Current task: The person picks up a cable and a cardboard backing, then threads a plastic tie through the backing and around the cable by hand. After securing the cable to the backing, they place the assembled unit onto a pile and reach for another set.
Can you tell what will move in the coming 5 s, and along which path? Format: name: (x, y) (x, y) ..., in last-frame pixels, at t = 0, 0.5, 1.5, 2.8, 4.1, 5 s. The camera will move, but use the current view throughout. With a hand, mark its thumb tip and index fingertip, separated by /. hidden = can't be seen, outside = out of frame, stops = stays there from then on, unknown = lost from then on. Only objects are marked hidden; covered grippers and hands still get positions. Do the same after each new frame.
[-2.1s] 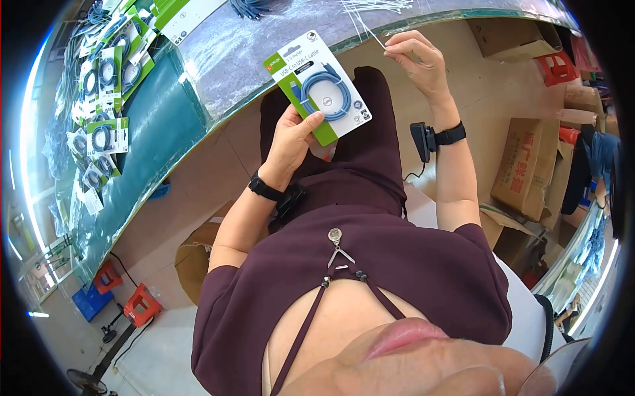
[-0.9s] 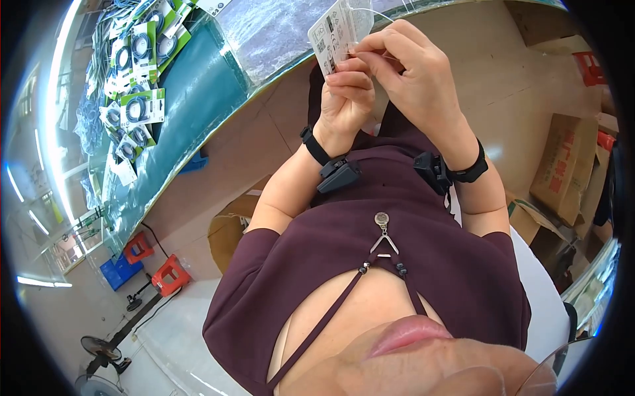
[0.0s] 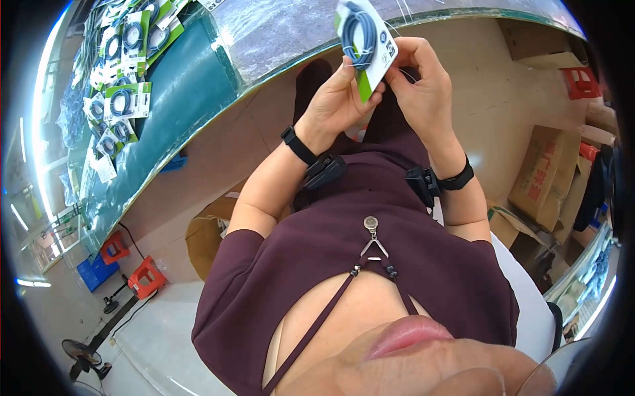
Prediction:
green and white card with blue cable attached: (365, 42) (365, 46) (403, 105) (395, 128) (421, 125) (374, 42)
white plastic zip tie: hidden hidden (376, 51) (382, 61) (383, 72) (382, 79)
left hand: (339, 57)/(367, 52) (357, 64)/(365, 47) (379, 96)/(362, 75) (383, 106)/(364, 82) (376, 102)/(369, 84) (368, 71)/(355, 56)
right hand: (385, 66)/(385, 45) (407, 72)/(412, 49) (401, 97)/(403, 75) (417, 138)/(420, 116) (397, 111)/(394, 94) (396, 79)/(394, 73)

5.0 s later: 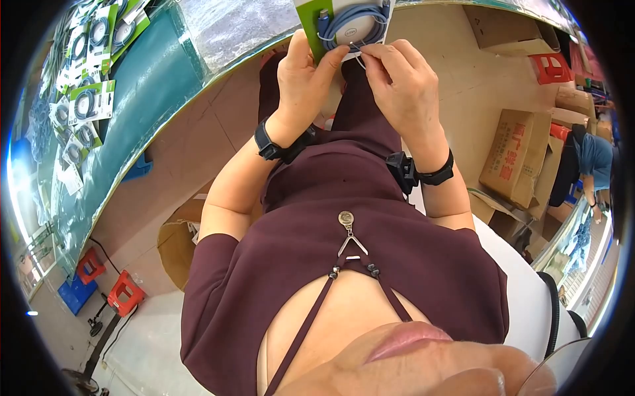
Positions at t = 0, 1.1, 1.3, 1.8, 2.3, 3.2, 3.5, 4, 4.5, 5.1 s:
green and white card with blue cable attached: (349, 20) (366, 22) (365, 23) (350, 11) (339, 28) (334, 20) (329, 14) outside outside outside
white plastic zip tie: (357, 55) (359, 59) (359, 59) (351, 51) (356, 63) (349, 51) (340, 44) (328, 27) (304, 26) (299, 12)
left hand: (342, 49)/(329, 35) (349, 57)/(339, 42) (347, 57)/(338, 42) (340, 50)/(328, 39) (332, 49)/(325, 31) (330, 38)/(330, 24) (316, 24)/(321, 14) (313, 17)/(304, 11) (292, 3)/(283, 8) outside
right hand: (372, 56)/(370, 49) (367, 57)/(370, 52) (368, 55)/(369, 49) (362, 55)/(363, 46) (382, 45)/(386, 29) (386, 30)/(376, 19) (364, 21)/(352, 10) outside outside outside

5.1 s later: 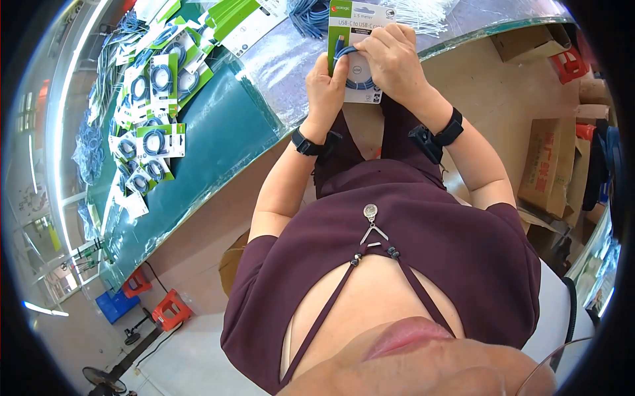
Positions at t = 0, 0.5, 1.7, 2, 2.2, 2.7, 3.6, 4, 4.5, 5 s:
green and white card with blue cable attached: (358, 51) (366, 50) (364, 57) (255, 67) (161, 74) hidden hidden hidden hidden hidden
coiled blue USB cable: hidden hidden hidden hidden hidden (317, 4) (300, 0) (372, 17) (382, 46) (355, 69)
green and white cardboard backing: hidden hidden (248, 19) (248, 19) (248, 19) (248, 19) (248, 19) (248, 19) (295, 70) (328, 86)
left hand: (346, 58)/(339, 62) (343, 51)/(351, 51) (356, 80)/(355, 70) (255, 82)/(257, 79) (160, 86)/(165, 83) (299, 16)/(297, 10) (272, 4)/(290, 7) (307, 25)/(295, 15) (314, 103)/(288, 75) (351, 119)/(340, 100)
right hand: (364, 50)/(362, 45) (399, 41)/(389, 46) (381, 52)/(371, 48) (370, 47)/(368, 37) (371, 51)/(364, 45) (374, 52)/(368, 48) (376, 46)/(371, 34) (370, 42)/(368, 31) (393, 60)/(385, 56) (370, 77)/(362, 74)

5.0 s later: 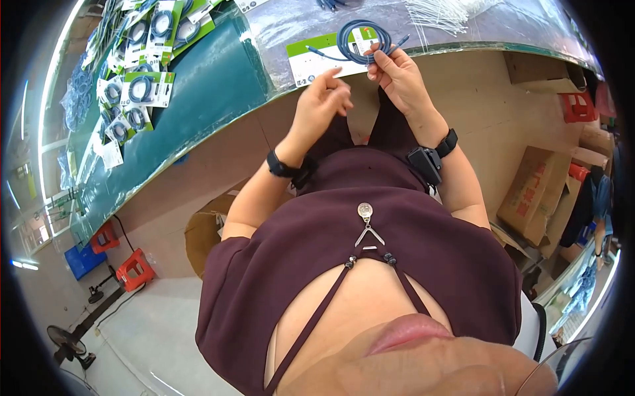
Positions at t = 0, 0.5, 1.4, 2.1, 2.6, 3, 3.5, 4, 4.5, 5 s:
coiled blue USB cable: (363, 42) (353, 59) (355, 50) (352, 60) (347, 66) (349, 69) (350, 72) (354, 71) (352, 59) (352, 56)
green and white cardboard backing: (332, 56) (332, 56) (332, 56) (349, 67) (351, 71) (354, 73) (359, 77) (361, 78) (361, 65) (362, 63)
left hand: (348, 91)/(341, 70) (343, 69)/(339, 67) (331, 70)/(336, 82) (340, 76)/(347, 74) (344, 77)/(347, 74) (343, 82)/(351, 79) (351, 85)/(357, 81) (353, 84)/(357, 81) (352, 69)/(350, 64) (350, 67)/(347, 61)
right hand: (378, 53)/(370, 49) (366, 58)/(367, 48) (371, 56)/(367, 54) (363, 67)/(364, 63) (360, 87)/(353, 67) (363, 87)/(362, 79) (363, 90)/(362, 84) (372, 90)/(367, 85) (411, 45)/(412, 40) (431, 36)/(428, 27)

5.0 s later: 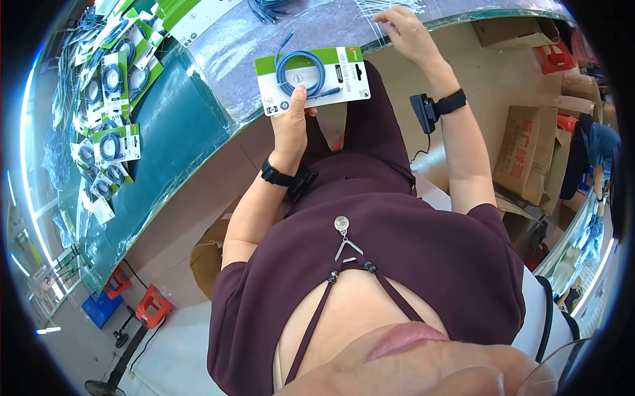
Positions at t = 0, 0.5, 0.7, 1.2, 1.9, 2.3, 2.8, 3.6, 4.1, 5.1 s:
coiled blue USB cable: (301, 73) (304, 67) (301, 52) (301, 41) (304, 46) (303, 47) (302, 46) (290, 51) (287, 53) (292, 49)
green and white cardboard backing: (313, 79) (320, 72) (321, 54) (327, 38) (331, 41) (332, 40) (329, 43) (297, 53) (294, 55) (334, 54)
white plastic zip tie: (378, 28) (373, 39) (387, 43) (335, 69) (333, 73) (332, 74) (330, 75) (318, 81) (306, 79) hidden
left hand: (301, 87)/(298, 79) (303, 80)/(303, 74) (299, 66)/(302, 62) (291, 52)/(305, 54) (293, 59)/(309, 57) (294, 61)/(312, 55) (290, 61)/(309, 60) (286, 67)/(297, 73) (284, 70)/(293, 74) (284, 66)/(314, 59)
right hand: (385, 26)/(380, 17) (385, 55)/(376, 42) (396, 42)/(393, 34) (347, 71)/(343, 65) (340, 69)/(341, 63) (338, 72)/(340, 64) (338, 76)/(337, 68) (338, 80)/(339, 77) (325, 80)/(324, 76) (342, 83)/(336, 73)

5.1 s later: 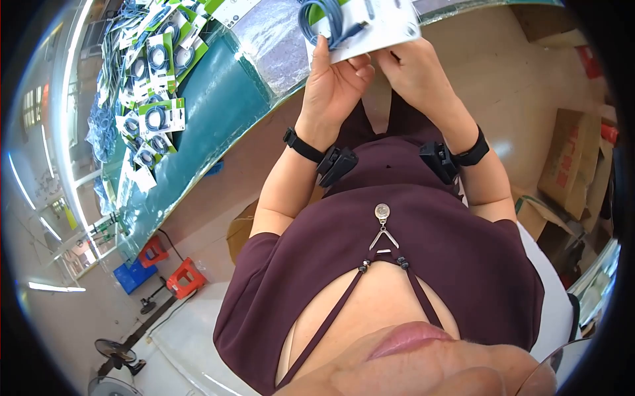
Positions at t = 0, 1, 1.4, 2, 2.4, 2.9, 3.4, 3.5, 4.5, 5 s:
coiled blue USB cable: (322, 20) (352, 31) (351, 37) (412, 56) (407, 55) (408, 50) (404, 73) (399, 75) (414, 141) (413, 124)
green and white cardboard backing: (363, 24) (354, 33) (348, 38) (381, 56) (373, 51) (373, 46) (369, 60) (363, 62) (380, 81) (374, 78)
white plastic zip tie: hidden (365, 72) (359, 75) (356, 26) (337, 22) (336, 19) (325, 41) (319, 47) (342, 54) (337, 52)
left hand: (315, 36)/(344, 29) (350, 52)/(354, 41) (348, 53)/(349, 42) (356, 67)/(347, 49) (343, 62)/(331, 40) (338, 58)/(315, 36) (341, 68)/(320, 48) (339, 69)/(317, 50) (334, 83)/(319, 64) (333, 83)/(316, 64)
right hand: (371, 50)/(365, 39) (381, 60)/(363, 40) (373, 64)/(361, 55) (377, 82)/(368, 76) (355, 78)/(349, 65) (355, 58)/(340, 50) (340, 112)/(334, 96) (329, 110)/(323, 96) (349, 130)/(339, 108) (352, 123)/(342, 103)

